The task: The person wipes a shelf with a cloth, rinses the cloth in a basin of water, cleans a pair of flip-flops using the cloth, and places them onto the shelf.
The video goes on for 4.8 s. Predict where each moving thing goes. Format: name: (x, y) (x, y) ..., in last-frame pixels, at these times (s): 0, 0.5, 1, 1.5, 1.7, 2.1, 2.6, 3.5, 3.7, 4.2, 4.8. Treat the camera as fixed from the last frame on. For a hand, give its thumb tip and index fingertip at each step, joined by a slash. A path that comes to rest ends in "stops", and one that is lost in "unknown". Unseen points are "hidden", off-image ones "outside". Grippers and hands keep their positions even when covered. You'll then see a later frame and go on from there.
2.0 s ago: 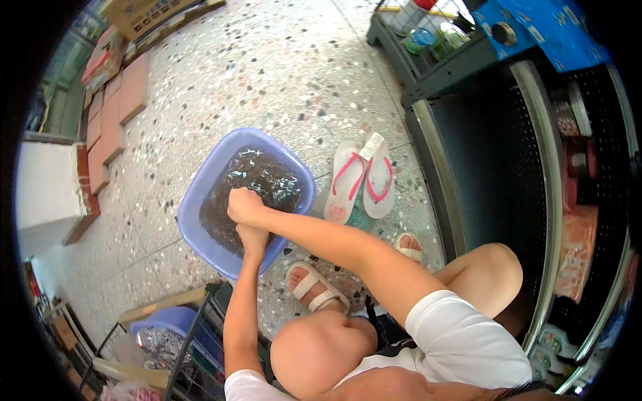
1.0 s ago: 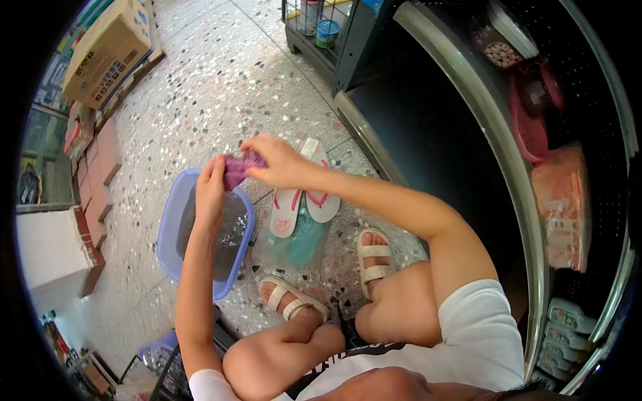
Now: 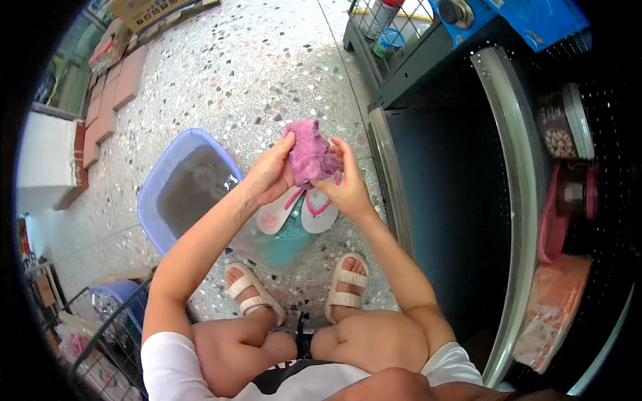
purple cloth: (311, 154) (312, 155) (318, 156) (304, 139) (321, 139) (334, 165) (289, 195) (272, 233) (284, 242) (272, 224) (279, 208)
white flip-flop with pink straps: (281, 206) (281, 206) (281, 206) (281, 206) (281, 206) (281, 206) (281, 206) (278, 189) stops
left hand: (292, 132)/(315, 134) (319, 174)/(314, 146) (276, 134)/(286, 133) (272, 107)/(274, 94) (307, 112)/(321, 104) (286, 134)/(293, 126) (262, 239)/(252, 228) (266, 241)/(263, 221) (267, 238)/(265, 223) (268, 231)/(267, 224) (269, 232)/(268, 225)
right hand: (312, 176)/(330, 143) (326, 163)/(333, 160) (350, 147)/(354, 147) (364, 152)/(370, 145) (325, 166)/(332, 138) (364, 173)/(348, 145) (293, 207)/(286, 187) (272, 246)/(266, 237) (286, 249)/(277, 244) (281, 237)/(271, 227) (286, 221)/(279, 212)

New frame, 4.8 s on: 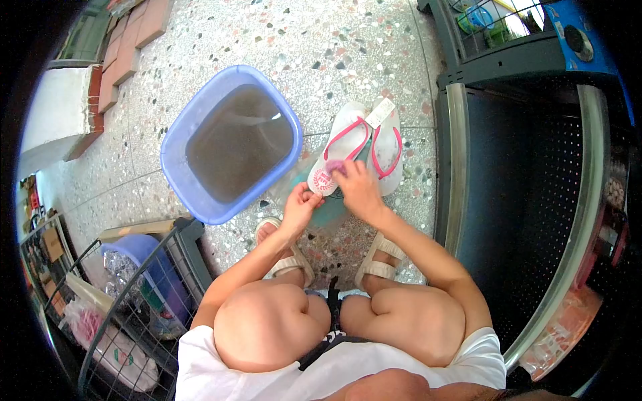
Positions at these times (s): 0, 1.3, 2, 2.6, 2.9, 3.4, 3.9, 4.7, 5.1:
purple cloth: (337, 168) (318, 186) (320, 169) (345, 182) (334, 190) (334, 192) (344, 180) (334, 177) (334, 170)
left hand: (320, 193)/(318, 184) (321, 193)/(318, 182) (319, 187)/(316, 176) (314, 173)/(320, 181) (314, 174)/(318, 182) (314, 176)/(319, 185) (316, 179)/(321, 187) stops
right hand: (343, 184)/(336, 173) (328, 201)/(319, 191) (329, 181)/(322, 171) (352, 197)/(344, 188) (343, 207)/(334, 197) (345, 206)/(336, 199) (354, 197)/(345, 187) (340, 191)/(334, 184) (339, 184)/(334, 178)

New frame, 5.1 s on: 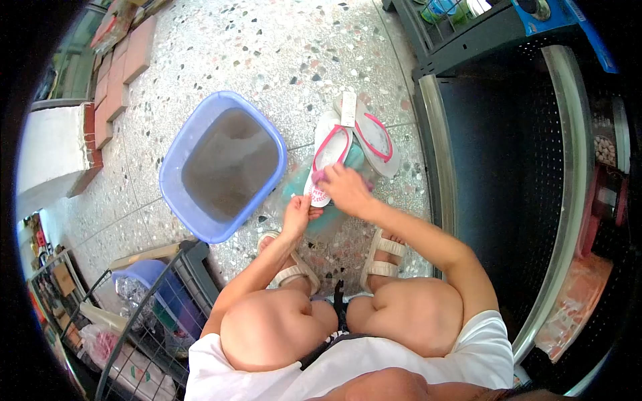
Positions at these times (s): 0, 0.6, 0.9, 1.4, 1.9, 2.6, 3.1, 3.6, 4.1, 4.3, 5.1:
purple cloth: (321, 177) (321, 176) (332, 168) (329, 179) (331, 175) (324, 149) (324, 166) (321, 164) (323, 163) (330, 134) (325, 160)
right hand: (327, 190)/(322, 185) (330, 188)/(324, 181) (339, 180)/(333, 173) (337, 189)/(333, 182) (339, 185)/(332, 178) (330, 159)/(323, 153) (329, 179)/(322, 171) (327, 175)/(325, 170) (328, 173)/(325, 168) (331, 146)/(332, 142) (331, 173)/(330, 168)

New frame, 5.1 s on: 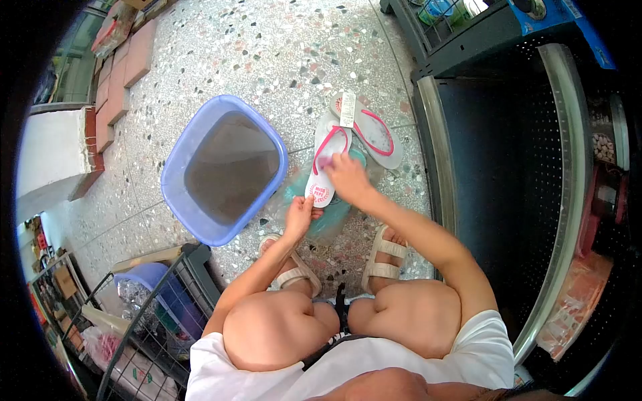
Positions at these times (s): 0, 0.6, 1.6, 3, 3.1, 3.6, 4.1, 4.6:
purple cloth: (325, 162) (343, 138) (357, 145) (351, 133) (349, 148) (348, 154) (325, 192) (320, 189)
right hand: (332, 175)/(331, 171) (346, 153)/(347, 148) (364, 161)/(356, 149) (356, 147)/(351, 137) (354, 161)/(349, 153) (353, 168)/(348, 159) (333, 206)/(326, 196) (328, 202)/(320, 192)

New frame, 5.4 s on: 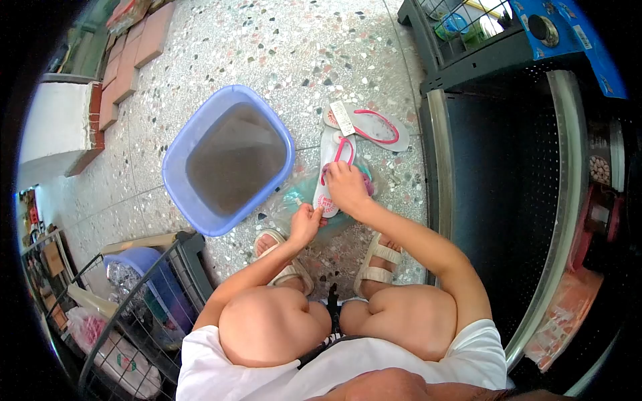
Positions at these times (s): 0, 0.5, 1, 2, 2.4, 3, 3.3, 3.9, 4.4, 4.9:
purple cloth: (363, 183) (342, 187) (340, 146) (359, 160) (378, 133) (389, 136) (400, 135) (368, 159) (358, 140) (354, 139)
white flip-flop with pink straps: (334, 172) (336, 167) (337, 172) (335, 175) (337, 173) (348, 174) (348, 174) (341, 175) stops
left hand: (321, 207)/(317, 214) (320, 205)/(313, 211) (329, 209)/(320, 215) (324, 208)/(322, 213) (321, 209)/(312, 212) (360, 98)/(363, 106) (374, 85)/(374, 94) (343, 160)/(329, 140) (338, 160)/(331, 147) (339, 159)/(330, 147)
right hand: (333, 185)/(332, 175) (324, 197)/(322, 180) (339, 167)/(338, 157) (326, 151)/(328, 145) (380, 132)/(377, 111) (417, 137)/(403, 125) (417, 155)/(415, 136) (366, 171)/(369, 153) (356, 148)/(356, 142) (354, 151)/(352, 141)

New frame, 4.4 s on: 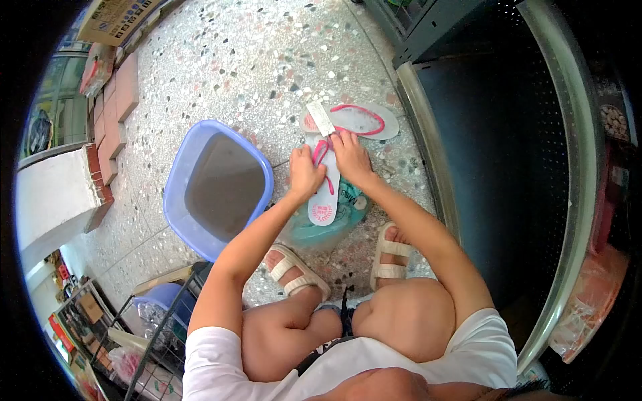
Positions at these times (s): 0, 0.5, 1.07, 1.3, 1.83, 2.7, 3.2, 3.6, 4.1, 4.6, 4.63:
purple cloth: (335, 140) (331, 140) (360, 137) (331, 137) (351, 123) (333, 135) (351, 157) (350, 169) (370, 121) (336, 141) (337, 140)
white flip-flop with pink straps: (324, 180) (322, 182) (323, 184) (323, 184) (323, 183) (323, 181) (321, 181) (324, 186) (340, 197) (340, 203) (340, 203)
white flip-flop with pink straps: (354, 121) (354, 121) (354, 121) (354, 121) (354, 121) (354, 121) (354, 121) (354, 121) (354, 121) (335, 133) (334, 133)
left hand: (321, 165)/(311, 153) (320, 164)/(310, 154) (321, 168)/(312, 154) (320, 168)/(312, 154) (318, 169)/(312, 154) (319, 167)/(307, 156) (323, 174)/(314, 157) (326, 186)/(315, 161) (345, 202)/(338, 177) (319, 184)/(303, 158) (319, 185)/(303, 160)
right hand: (334, 149)/(334, 142) (333, 153)/(329, 143) (321, 134)/(319, 128) (331, 151)/(327, 143) (316, 135)/(307, 134) (337, 145)/(332, 142) (322, 162)/(320, 157) (341, 184)/(332, 182) (372, 128)/(365, 117) (344, 148)/(336, 142) (346, 148)/(338, 141)

